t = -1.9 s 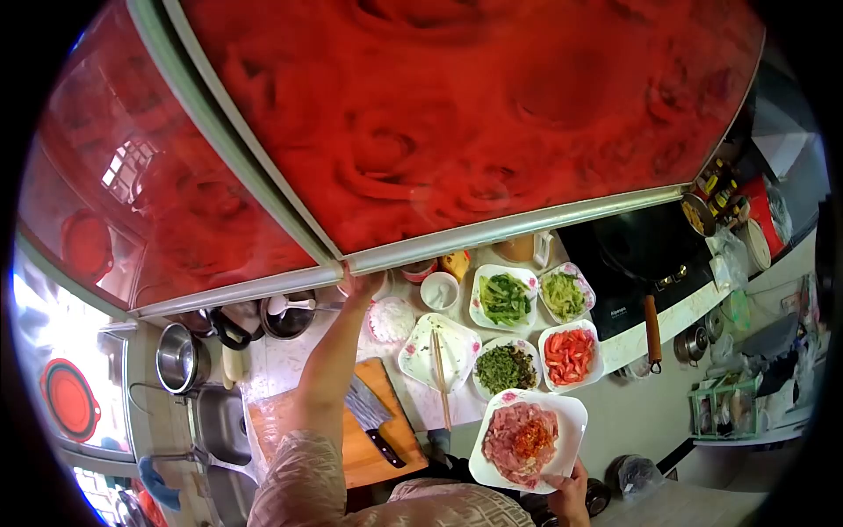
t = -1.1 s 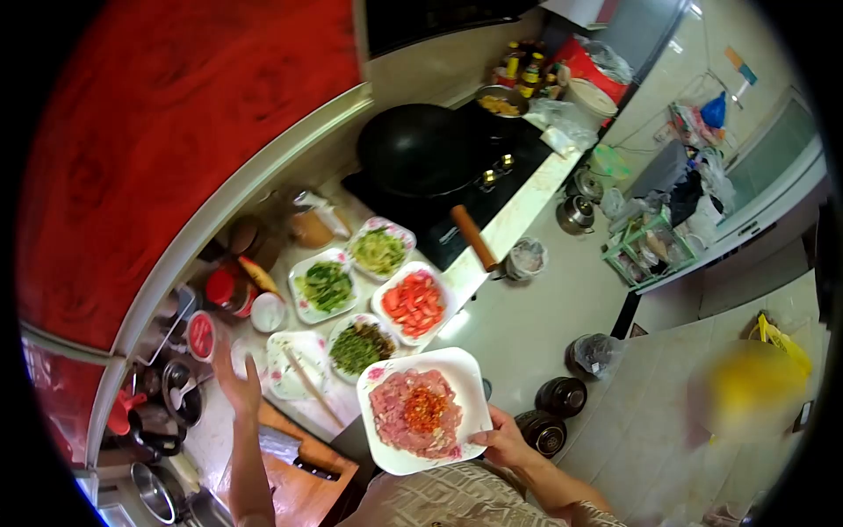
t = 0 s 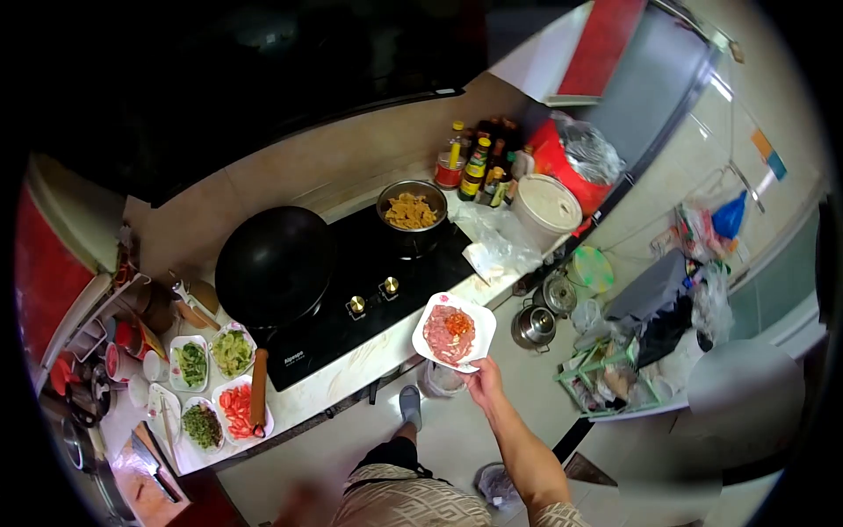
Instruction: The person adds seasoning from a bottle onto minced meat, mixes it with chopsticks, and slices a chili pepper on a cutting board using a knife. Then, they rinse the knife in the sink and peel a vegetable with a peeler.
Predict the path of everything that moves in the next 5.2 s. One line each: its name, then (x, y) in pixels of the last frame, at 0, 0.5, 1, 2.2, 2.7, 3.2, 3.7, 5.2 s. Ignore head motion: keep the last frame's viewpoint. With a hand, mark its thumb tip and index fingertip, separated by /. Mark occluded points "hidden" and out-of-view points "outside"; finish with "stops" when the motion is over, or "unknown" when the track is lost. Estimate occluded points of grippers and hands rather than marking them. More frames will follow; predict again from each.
white square bowl of minced meat: (453, 332) (453, 270) (467, 261) stops
slim glass seasoning bottle with orange-yellow cap: (501, 192) (501, 192) (501, 192) (501, 192) (484, 196) (492, 177) (476, 226) (438, 291)
left hand: (317, 486)/(316, 483) (340, 438)/(345, 449) (427, 366)/(420, 365) (498, 218)/(488, 218) (488, 200)/(472, 188) (504, 181)/(492, 169) (492, 225)/(475, 219) (447, 300)/(428, 294)
right hand: (473, 362)/(469, 346) (476, 301)/(468, 293) (479, 298)/(469, 294) (500, 294)/(496, 293) (533, 285)/(528, 283) (552, 267)/(548, 271) (518, 202)/(511, 203) (488, 296)/(485, 294)

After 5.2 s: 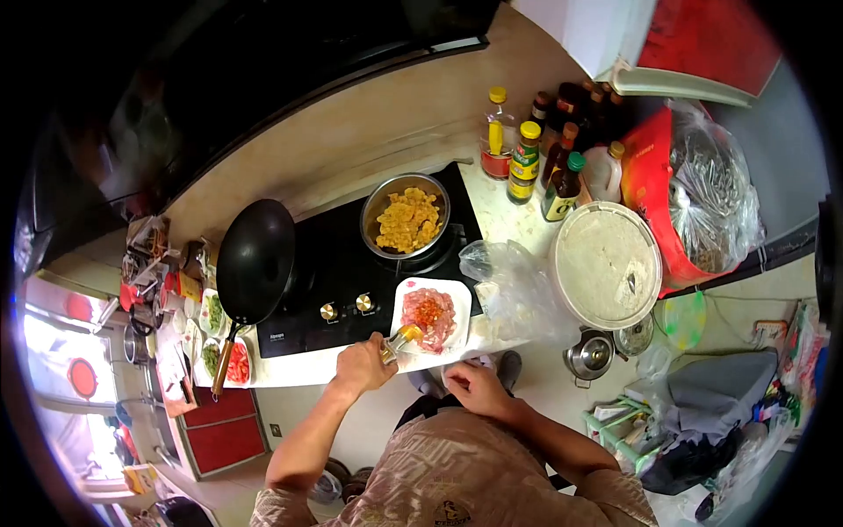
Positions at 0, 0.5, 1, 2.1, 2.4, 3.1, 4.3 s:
slim glass seasoning bottle with orange-yellow cap: (386, 350) (385, 342) (378, 320) (388, 318) (387, 315) (384, 310) (383, 326)
left hand: (394, 365)/(377, 347) (392, 358)/(374, 339) (389, 337)/(375, 322) (391, 339)/(381, 314) (392, 333)/(382, 310) (386, 324)/(383, 303) (386, 342)/(380, 322)
right hand: (447, 383)/(449, 376) (467, 383)/(467, 381) (469, 383)/(469, 379) stops

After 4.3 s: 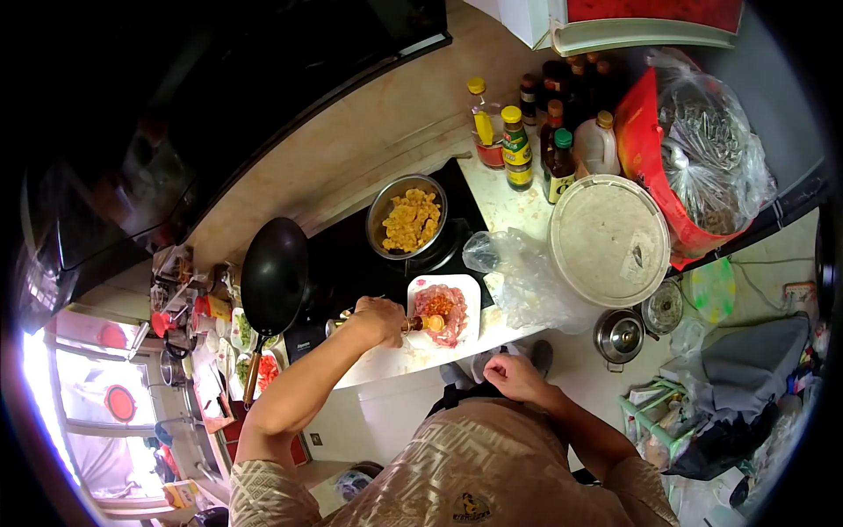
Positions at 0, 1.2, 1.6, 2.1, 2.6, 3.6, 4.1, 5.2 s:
slim glass seasoning bottle with orange-yellow cap: (389, 324) (413, 364) (435, 355) (469, 342) (430, 324) (469, 334) (463, 351) (535, 189)
left hand: (393, 340)/(389, 321) (434, 361)/(424, 346) (435, 339)/(433, 332) (439, 329)/(463, 329) (419, 318)/(444, 316) (449, 322)/(458, 318) (477, 361)/(464, 338) (544, 199)/(529, 178)
right hand: (485, 372)/(487, 371) (483, 375)/(484, 373) (466, 390)/(473, 347) (474, 357)/(478, 334) (414, 327)/(422, 316) (497, 346)/(498, 342) (454, 331)/(446, 317) (577, 375)/(581, 357)

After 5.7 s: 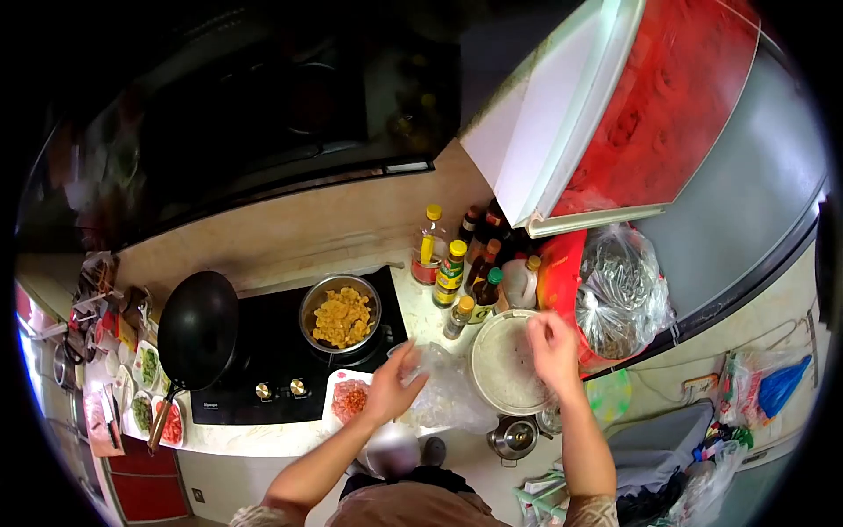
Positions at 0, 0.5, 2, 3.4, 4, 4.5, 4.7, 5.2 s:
brown sauce bottle with red-yellow label: (482, 265) (482, 265) (490, 260) (337, 478) (345, 480) stops
left hand: (426, 377)/(413, 341) (332, 462)/(328, 454) (305, 488)/(305, 481) (339, 498)/(323, 458) (342, 496)/(332, 459) (335, 490)/(318, 454) (341, 493)/(325, 455) (345, 495)/(335, 458)
right hand: (531, 323)/(530, 325) (487, 277)/(501, 270) (498, 233)/(508, 236) (341, 481)/(331, 455) (341, 485)/(357, 464) (355, 480)/(332, 445) (358, 466)/(339, 445) (332, 473)/(348, 457)

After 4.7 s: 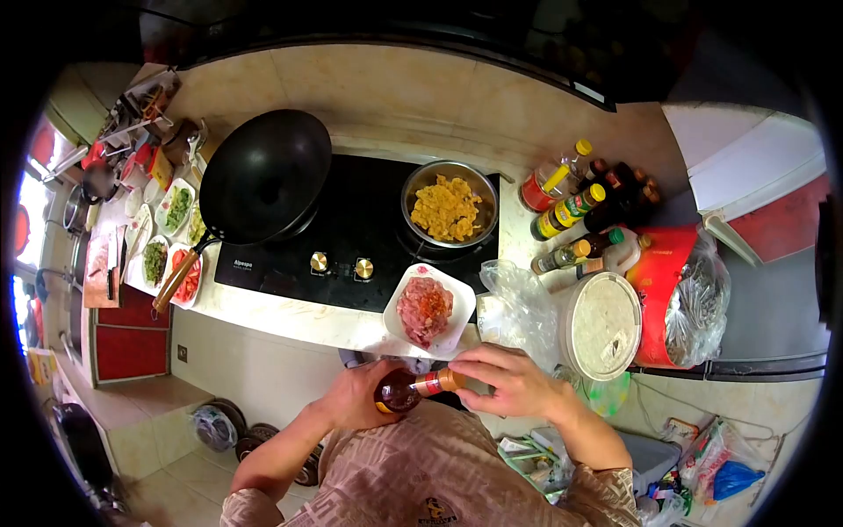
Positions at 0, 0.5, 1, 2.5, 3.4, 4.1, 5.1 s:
brown sauce bottle with red-yellow label: (406, 389) (408, 395) (395, 376) (377, 371) (403, 376) (496, 386) (610, 212)
left hand: (404, 414)/(403, 365) (410, 418)/(413, 372) (400, 407)/(394, 356) (386, 380)/(397, 367) (400, 401)/(409, 364) (486, 421)/(506, 356) (369, 349)/(368, 338)
right hand: (463, 394)/(454, 365) (428, 397)/(461, 381) (427, 385)/(449, 386) (438, 374)/(441, 374) (456, 350)/(452, 345) (529, 379)/(540, 375) (637, 191)/(643, 203)

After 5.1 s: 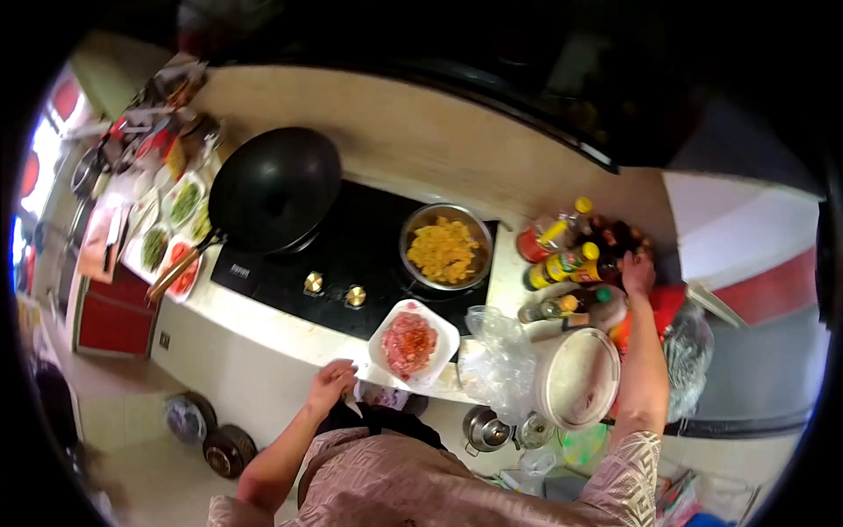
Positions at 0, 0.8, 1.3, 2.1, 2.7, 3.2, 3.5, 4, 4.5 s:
white square bowl of minced meat: (414, 344) (412, 345) (366, 373) (156, 392) (99, 426) (109, 473) (119, 484) (116, 479) (87, 429)
brown sauce bottle with red-yellow label: (599, 269) (585, 273) (581, 288) hidden hidden hidden hidden hidden hidden
left hand: (350, 373)/(351, 361) (385, 364)/(388, 357) (343, 409)/(347, 385) (145, 433)/(149, 410) (111, 459)/(114, 440) (128, 498)/(124, 485) (140, 507)/(134, 497) (130, 505)/(127, 492) (94, 459)/(96, 442)
right hand: (627, 250)/(632, 263) (599, 251)/(609, 256) (606, 308)/(615, 294) (165, 409)/(168, 386) (66, 373)/(74, 377) unknown

